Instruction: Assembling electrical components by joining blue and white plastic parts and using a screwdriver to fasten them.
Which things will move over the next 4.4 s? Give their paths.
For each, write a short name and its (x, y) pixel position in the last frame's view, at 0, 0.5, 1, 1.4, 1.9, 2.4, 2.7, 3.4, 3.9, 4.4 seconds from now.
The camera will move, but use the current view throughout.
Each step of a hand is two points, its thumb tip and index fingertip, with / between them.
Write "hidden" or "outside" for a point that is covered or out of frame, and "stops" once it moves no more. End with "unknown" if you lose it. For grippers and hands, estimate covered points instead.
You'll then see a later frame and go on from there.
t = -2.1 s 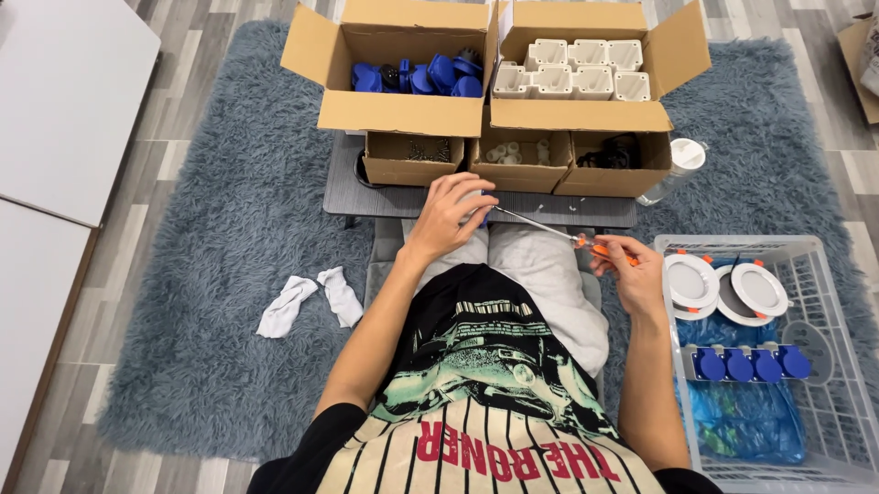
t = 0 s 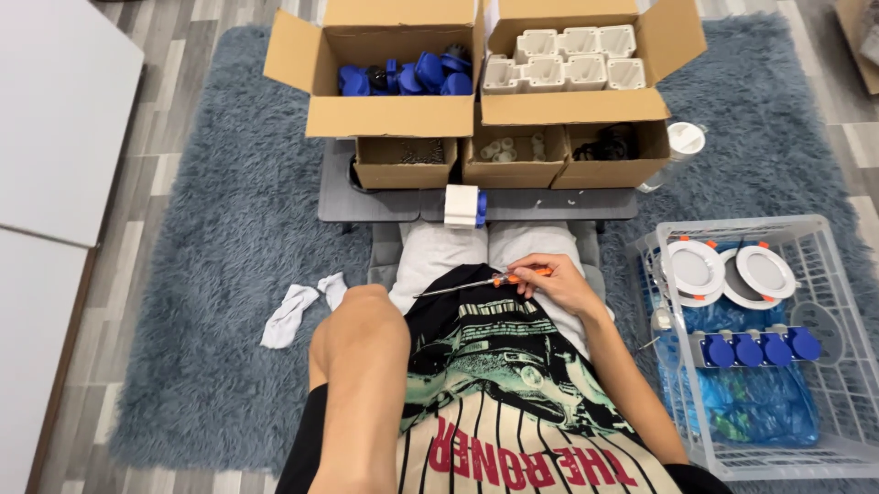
orange-handled screwdriver: (488, 281) (485, 279) (484, 277) (486, 279) (492, 275) (556, 223) (554, 223) (553, 224) stops
right hand: (518, 270)/(511, 264) (515, 269)/(508, 263) (516, 268)/(508, 264) (517, 269)/(510, 263) (525, 270)/(515, 259) (606, 223)/(596, 218) (605, 221)/(596, 217) (600, 224)/(592, 219) (580, 236)/(583, 223) (581, 229)/(578, 223)

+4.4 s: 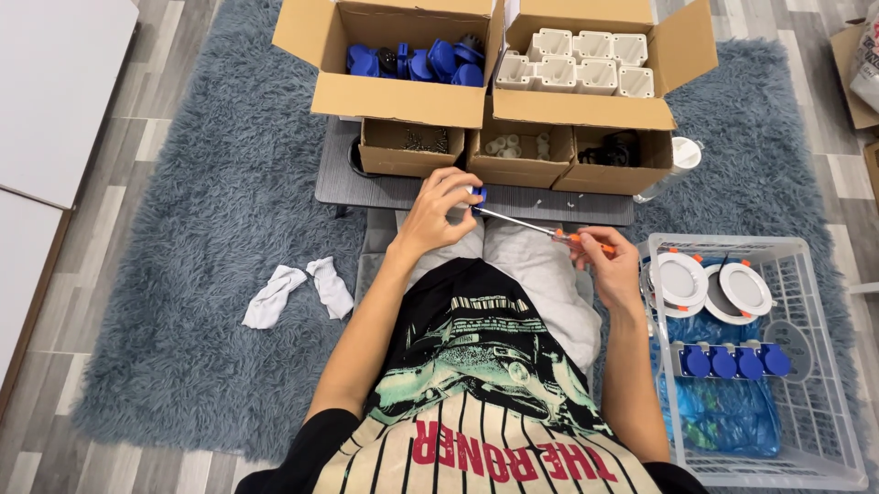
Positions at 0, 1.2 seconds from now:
right hand: (584, 235)/(581, 228) (601, 240)/(595, 232)

